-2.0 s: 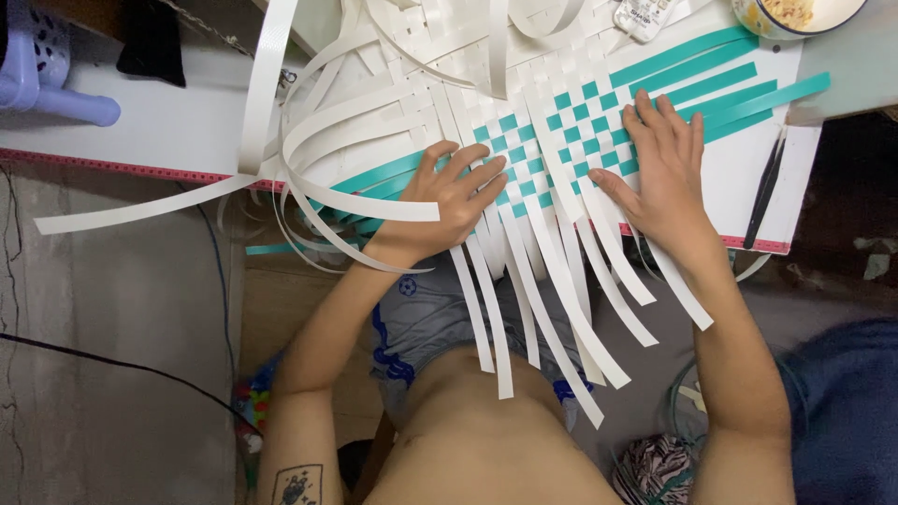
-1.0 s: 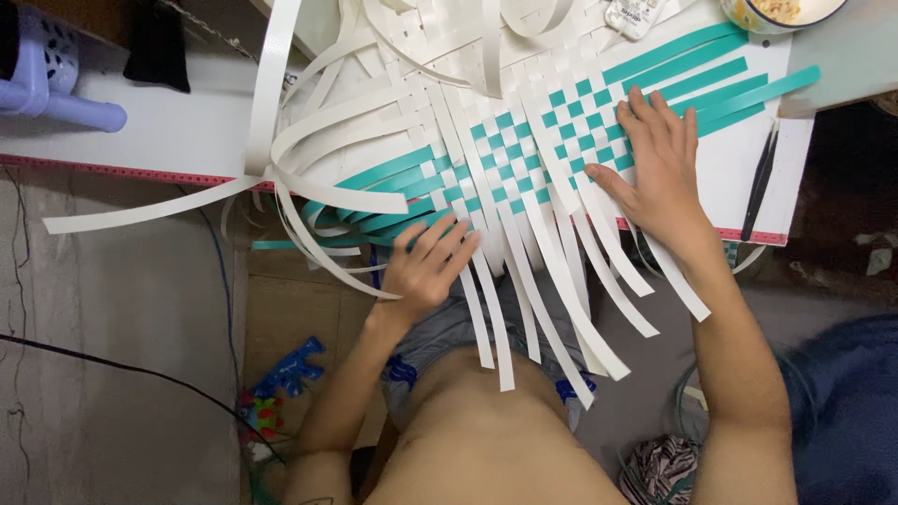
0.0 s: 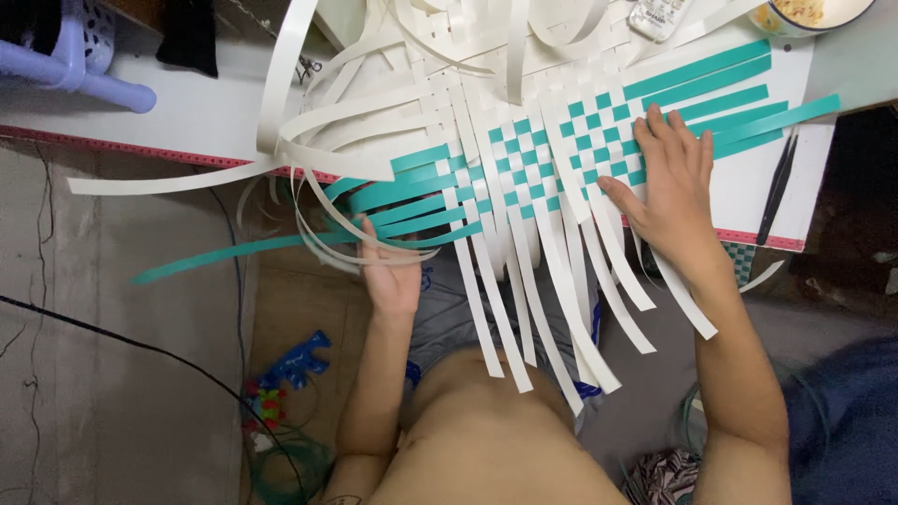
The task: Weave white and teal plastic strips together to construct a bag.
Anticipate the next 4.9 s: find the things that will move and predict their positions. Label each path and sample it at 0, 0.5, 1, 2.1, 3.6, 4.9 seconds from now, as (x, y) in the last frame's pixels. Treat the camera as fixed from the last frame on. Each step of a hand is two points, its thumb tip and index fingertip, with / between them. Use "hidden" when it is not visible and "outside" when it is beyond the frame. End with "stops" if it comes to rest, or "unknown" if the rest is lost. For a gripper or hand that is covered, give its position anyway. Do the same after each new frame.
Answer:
white and teal woven strip panel: (550, 137) (548, 131) (549, 133) (544, 116) (558, 111) (558, 111)
left hand: (361, 222)/(372, 198) (353, 232)/(342, 204) (384, 216)/(359, 172) (385, 191)/(366, 154) (387, 266)/(391, 254) (292, 352)/(301, 369)
right hand: (596, 177)/(635, 124) (592, 178)/(633, 124) (595, 179)/(634, 126) (594, 168)/(638, 119) (595, 160)/(637, 117) (622, 163)/(666, 110)

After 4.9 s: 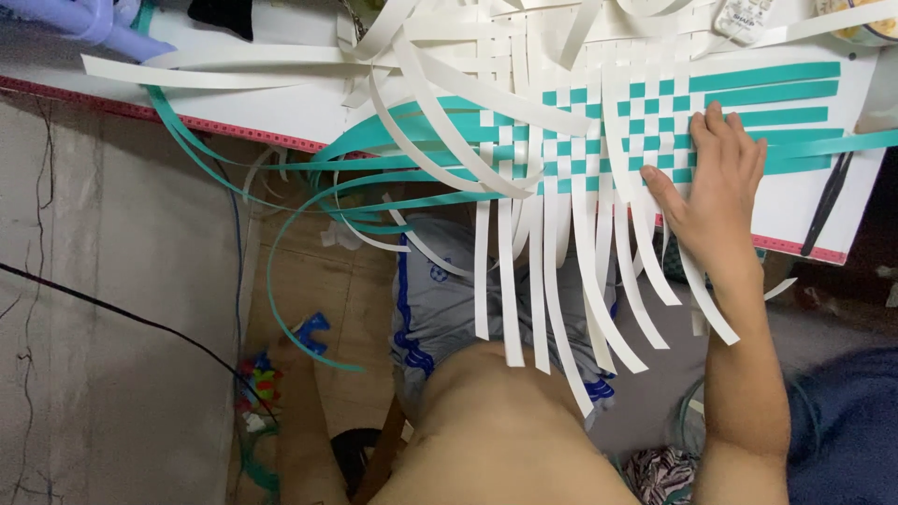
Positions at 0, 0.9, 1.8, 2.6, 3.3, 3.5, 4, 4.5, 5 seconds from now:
left hand: (283, 337)/(292, 354) (272, 321)/(280, 330) (264, 330)/(273, 334) (347, 288)/(349, 309) (416, 230)/(428, 212) (437, 221)/(442, 208) (467, 214)/(473, 211) (478, 205)/(452, 167) (488, 182)/(452, 127)
right hand: (646, 168)/(694, 116) (642, 167)/(690, 114) (637, 163)/(683, 111) (633, 163)/(680, 111) (644, 161)/(667, 123) (642, 166)/(659, 126) (629, 173)/(651, 125) stops

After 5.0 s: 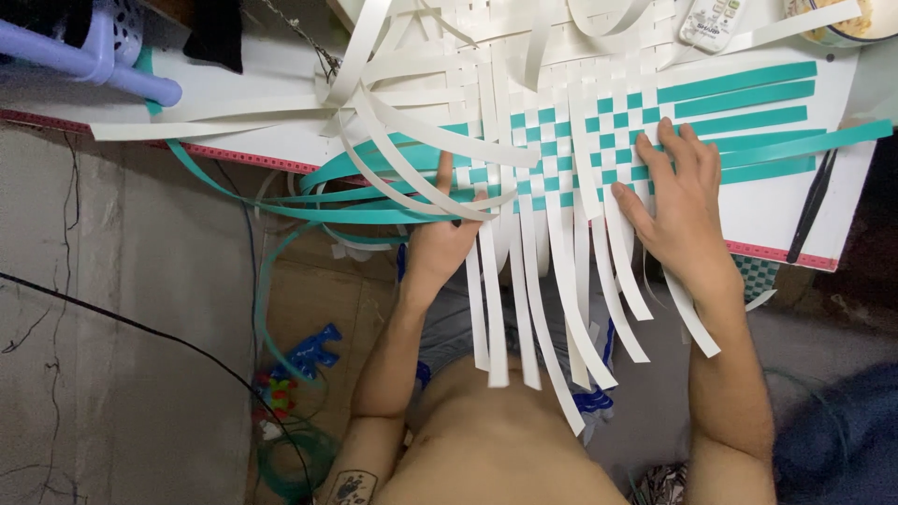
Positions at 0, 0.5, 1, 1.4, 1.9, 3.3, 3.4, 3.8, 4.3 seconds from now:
white and teal woven strip panel: (570, 126) (566, 125) (567, 124) (568, 125) (568, 126) (545, 126) (551, 124) (563, 118) (558, 122)
left hand: (482, 200)/(446, 149) (489, 195)/(457, 148) (484, 198)/(459, 150) (482, 201)/(462, 153) (488, 204)/(464, 163) (482, 192)/(455, 167) (486, 202)/(450, 153) (483, 214)/(471, 190) (486, 202)/(459, 160)
right hand: (618, 187)/(639, 142) (611, 186)/(633, 142) (608, 187)/(631, 143) (607, 188)/(632, 144) (607, 191)/(632, 144) (440, 148)/(424, 130) (429, 126)/(418, 116) (444, 119)/(439, 125) (433, 125)/(437, 131)

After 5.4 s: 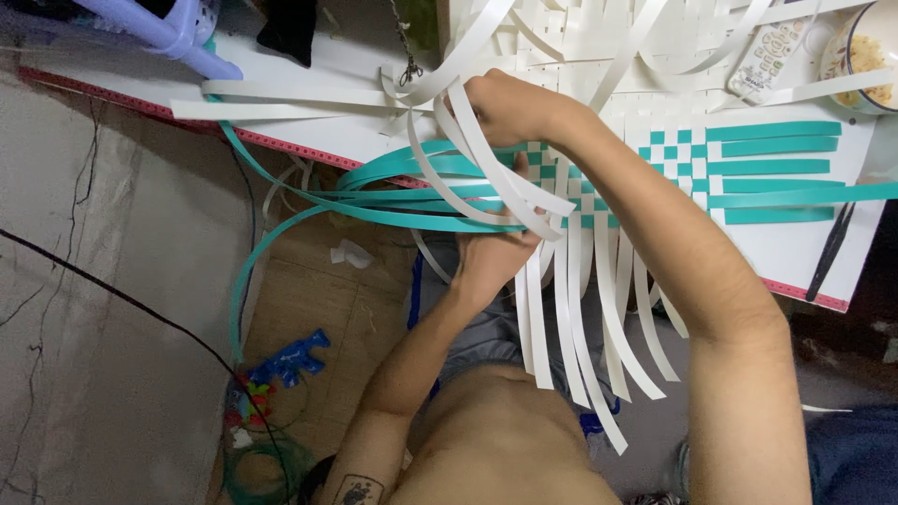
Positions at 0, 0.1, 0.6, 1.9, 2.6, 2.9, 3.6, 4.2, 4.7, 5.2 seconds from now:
white and teal woven strip panel: (624, 136) (627, 135) (624, 136) (629, 152) (629, 152) (629, 152) (629, 152) (620, 156) (615, 152) (604, 147)
long white plastic strip: hidden hidden hidden (692, 122) (640, 91) (599, 113) (563, 121) (680, 100) (693, 91) (687, 96)
left hand: (538, 205)/(522, 157) (548, 211)/(520, 164) (551, 208)/(520, 157) (509, 280)/(478, 212) (647, 162)/(653, 163) (595, 199)/(586, 190) (460, 145)/(447, 163) (413, 154)/(378, 167) (445, 153)/(427, 147) (576, 214)/(564, 214)
right hand: (461, 130)/(449, 133) (451, 143)/(460, 141) (470, 130)/(463, 121) (657, 99)/(648, 109) (584, 144)/(568, 130) (541, 165)/(541, 156) (544, 150)/(541, 144) (606, 78)/(572, 114) (605, 76)/(572, 105) (598, 76)/(569, 103)

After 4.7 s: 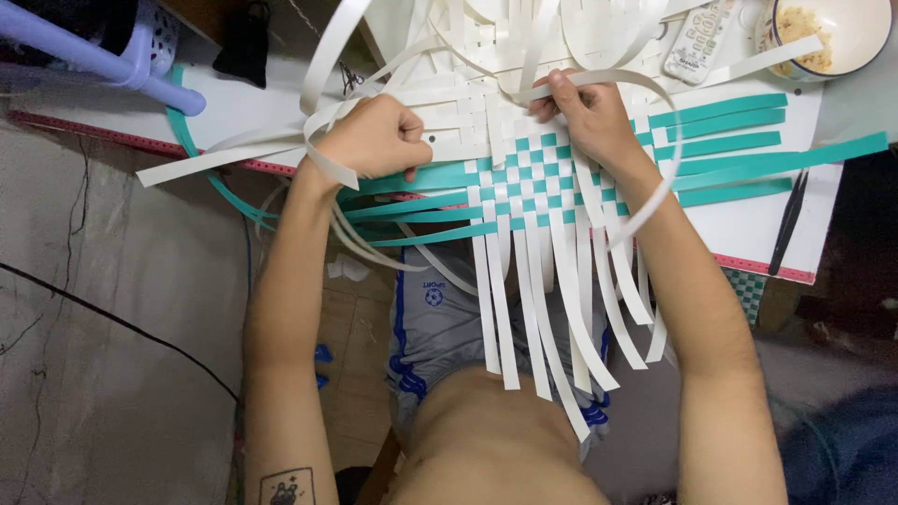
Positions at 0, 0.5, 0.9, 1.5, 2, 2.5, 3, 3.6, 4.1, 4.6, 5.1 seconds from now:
white and teal woven strip panel: (558, 143) (559, 140) (563, 140) (548, 143) (560, 141) (561, 138) (542, 139) (540, 141) (550, 139) (543, 142) (543, 142)
long white plastic strip: (638, 80) (632, 85) (635, 92) (621, 91) (621, 96) (615, 97) (610, 94) (608, 96) (534, 145) (527, 126) (612, 91)
left hand: (409, 159)/(386, 154) (534, 205)/(528, 207) (454, 197)/(442, 210) (429, 139)/(413, 155) (488, 129)/(452, 150) (437, 144)/(430, 161) (441, 148)/(435, 165) (446, 133)/(437, 146) (446, 136)/(432, 141) (467, 152)/(465, 120) (467, 159)/(473, 103)
right hand: (553, 73)/(530, 104) (547, 74)/(528, 103) (547, 77)/(527, 101) (541, 77)/(522, 100) (540, 77)/(521, 95) (535, 78)/(516, 96) (531, 78)/(513, 93) (530, 80)/(513, 96) (499, 106)/(527, 122) (502, 127)/(522, 129) (692, 56)/(683, 74)

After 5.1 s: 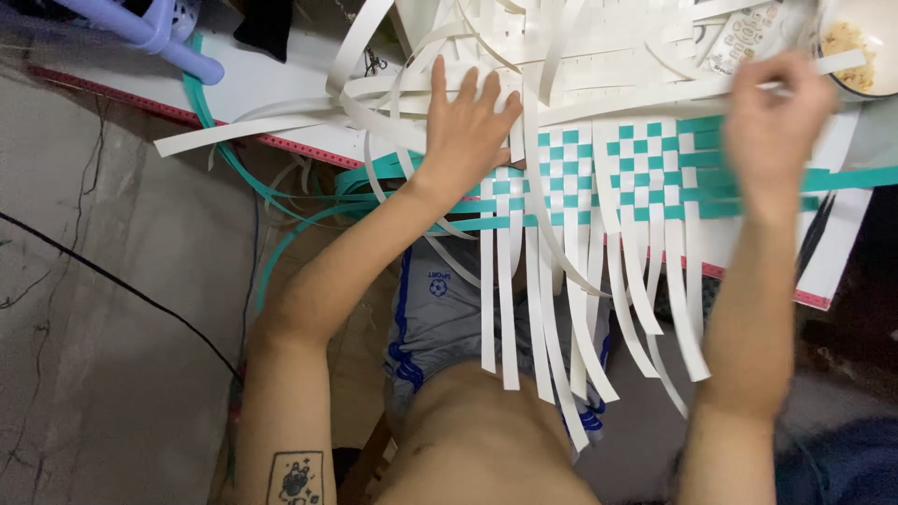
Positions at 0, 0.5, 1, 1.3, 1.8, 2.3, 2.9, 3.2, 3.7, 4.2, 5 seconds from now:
long white plastic strip: (659, 94) (691, 99) (723, 103) (719, 105) (712, 117) (716, 115) (714, 112) stops
left hand: (502, 151)/(514, 95) (513, 152)/(521, 93) (525, 151)/(529, 85) (527, 150)/(530, 83) (511, 168)/(508, 132) (518, 171)/(521, 128) (464, 126)/(463, 125) (399, 129)/(426, 118) (435, 135)/(419, 109) (418, 122)/(400, 104) (383, 100)/(372, 108)

